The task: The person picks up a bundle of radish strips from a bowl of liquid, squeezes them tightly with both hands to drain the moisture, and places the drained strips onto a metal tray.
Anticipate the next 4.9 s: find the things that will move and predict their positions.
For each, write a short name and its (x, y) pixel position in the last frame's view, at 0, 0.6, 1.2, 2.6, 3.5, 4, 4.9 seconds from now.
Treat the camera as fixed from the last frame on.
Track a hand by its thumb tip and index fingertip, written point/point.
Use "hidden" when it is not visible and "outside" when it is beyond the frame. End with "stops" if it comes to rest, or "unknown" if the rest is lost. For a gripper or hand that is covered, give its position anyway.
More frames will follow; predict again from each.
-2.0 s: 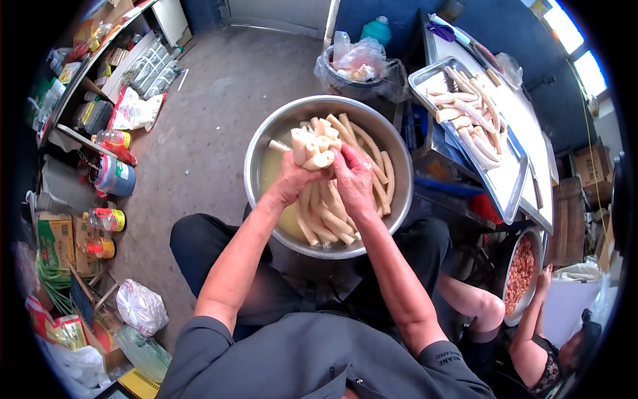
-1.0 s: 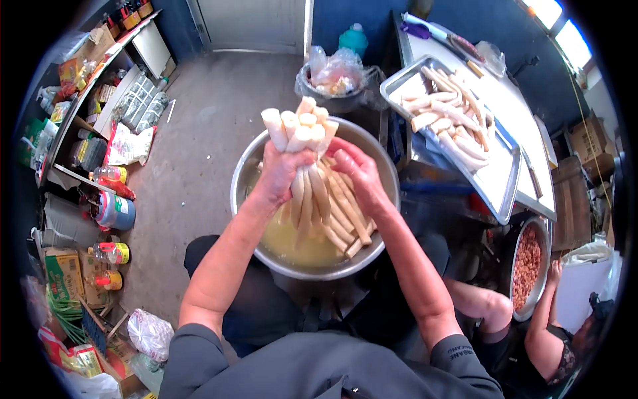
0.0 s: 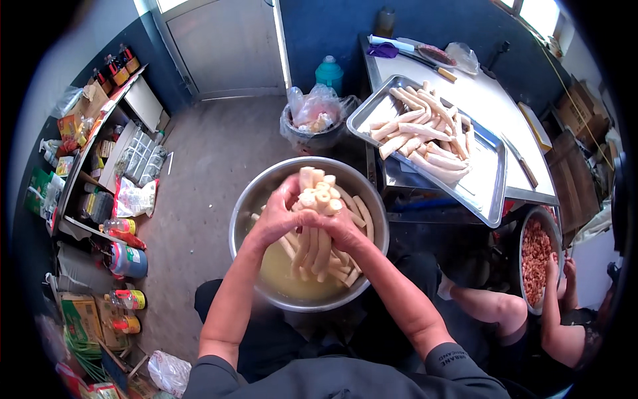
bundle of pale radish strips: (316, 221) (312, 240) (312, 243) (308, 242) (312, 245) (315, 245) (317, 245)
left hand: (318, 219)/(313, 174) (331, 217)/(322, 210) (323, 211)/(316, 212) (318, 212)/(314, 217) (318, 217)/(314, 226) stops
right hand: (308, 219)/(303, 199) (298, 232)/(295, 209) (304, 240)/(297, 208) (298, 242)/(292, 217) (297, 241)/(294, 226) (297, 241)/(295, 222) (295, 238)/(297, 216)

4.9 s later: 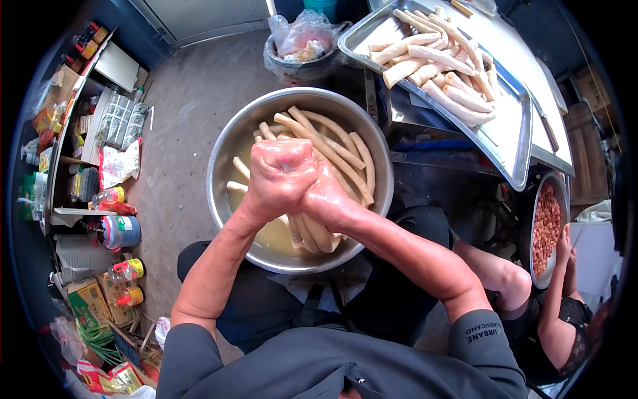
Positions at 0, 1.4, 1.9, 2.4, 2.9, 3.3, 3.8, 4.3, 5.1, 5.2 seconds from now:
bundle of pale radish strips: (302, 201) (291, 182) (284, 181) (292, 187) (296, 191) (299, 193) (298, 191) (297, 190) (300, 175) (302, 173)
left hand: (305, 168)/(299, 176) (308, 150)/(311, 135) (297, 148)/(292, 146) (311, 131)/(302, 128) (300, 144)/(293, 145) (302, 148)/(292, 149) (317, 132)/(298, 149) (295, 124)/(300, 147) (287, 132)/(313, 113) (318, 157)/(329, 124)
right hand: (273, 194)/(276, 164) (279, 187)/(274, 148) (283, 204)/(266, 149) (283, 194)/(269, 158) (286, 198)/(272, 160) (292, 198)/(279, 166) (290, 196)/(276, 165) (288, 196)/(277, 177) (293, 185)/(280, 152) (293, 184)/(282, 153)

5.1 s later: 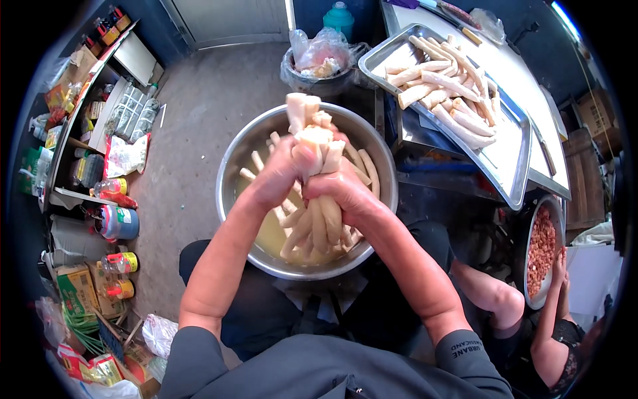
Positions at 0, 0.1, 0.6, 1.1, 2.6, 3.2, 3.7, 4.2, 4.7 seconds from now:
bundle of pale radish strips: (317, 180) (319, 178) (302, 178) (306, 185) (319, 184) (302, 170) (307, 179) (319, 189) (318, 189)
left hand: (312, 137)/(334, 125) (337, 164)/(347, 136) (324, 155)/(323, 141) (328, 160)/(325, 145) (346, 173)/(340, 146) (324, 151)/(326, 134) (332, 157)/(334, 141) (346, 176)/(341, 155) (344, 173)/(339, 153)
right hand: (310, 188)/(299, 157) (310, 188)/(301, 158) (296, 204)/(284, 169) (300, 210)/(287, 181) (309, 195)/(304, 162) (301, 203)/(286, 170) (299, 210)/(287, 185) (301, 209)/(297, 180) (295, 204)/(295, 178)

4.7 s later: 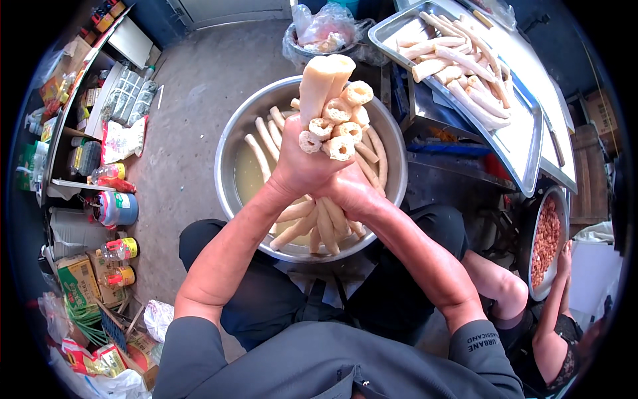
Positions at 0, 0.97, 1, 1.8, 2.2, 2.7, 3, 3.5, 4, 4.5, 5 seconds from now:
bundle of pale radish strips: (324, 166) (326, 154) (325, 155) (309, 142) (314, 149) (325, 159) (328, 166) (325, 154) (332, 151) (324, 147) (330, 155)
left hand: (353, 148)/(347, 127) (356, 149)/(352, 119) (353, 151)/(350, 119) (335, 126)/(337, 107) (341, 135)/(343, 118) (352, 152)/(349, 127) (357, 156)/(351, 127) (357, 143)/(350, 121) (361, 152)/(362, 135) (346, 143)/(349, 116) (352, 150)/(353, 132)
right hand: (299, 182)/(298, 154) (317, 180)/(309, 149) (319, 179)/(310, 147) (304, 185)/(291, 156) (305, 195)/(291, 166) (307, 190)/(302, 148) (305, 190)/(305, 152) (305, 175)/(304, 151) (319, 175)/(311, 152) (310, 190)/(303, 141) (312, 199)/(301, 173)

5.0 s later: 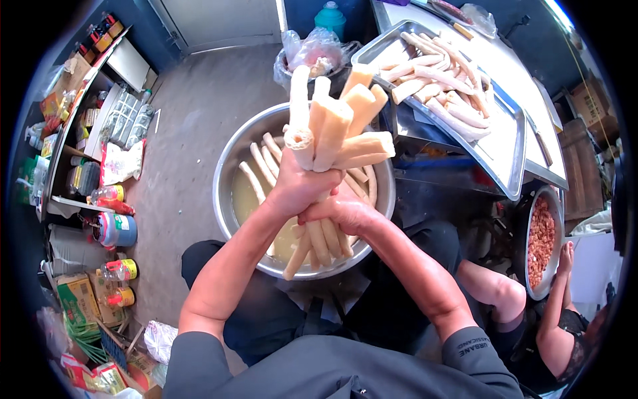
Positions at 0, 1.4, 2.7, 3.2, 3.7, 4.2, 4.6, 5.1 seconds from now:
bundle of pale radish strips: (320, 178) (321, 174) (319, 177) (322, 189) (324, 192) (326, 194) (325, 192) (328, 179)
left hand: (339, 172)/(340, 155) (337, 192)/(336, 162) (334, 174)/(335, 152) (340, 183)/(336, 168) (341, 187)/(334, 175) (341, 190)/(333, 178) (342, 186)/(333, 174) (348, 192)/(346, 152)
right hand: (305, 219)/(294, 196) (310, 204)/(304, 172) (305, 216)/(294, 198) (302, 215)/(300, 179) (298, 214)/(300, 177) (295, 211)/(298, 178) (296, 212)/(300, 176) (315, 208)/(306, 186)

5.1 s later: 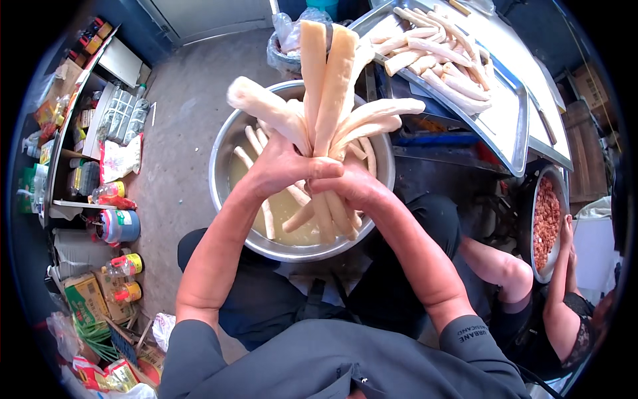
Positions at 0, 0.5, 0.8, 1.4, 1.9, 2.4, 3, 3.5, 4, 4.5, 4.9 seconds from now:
bundle of pale radish strips: (320, 156) (318, 157) (313, 157) (303, 154) (314, 166) (317, 170) (320, 173) (319, 172) (315, 158) (312, 163) (304, 160)
left hand: (341, 166)/(338, 126) (342, 157)/(343, 126) (330, 154)/(337, 133) (321, 146)/(323, 123) (332, 155)/(329, 132) (337, 166)/(336, 154) (341, 167)/(339, 152) (339, 166)/(338, 152) (339, 156)/(334, 134) (347, 169)/(342, 133) (324, 157)/(333, 131)
right hand: (309, 186)/(299, 164) (304, 186)/(298, 156) (298, 193)/(287, 165) (292, 204)/(274, 180) (302, 202)/(288, 177) (294, 198)/(290, 166) (291, 190)/(292, 162) (293, 188)/(298, 160) (302, 192)/(297, 165) (305, 192)/(301, 157) (294, 201)/(283, 169)

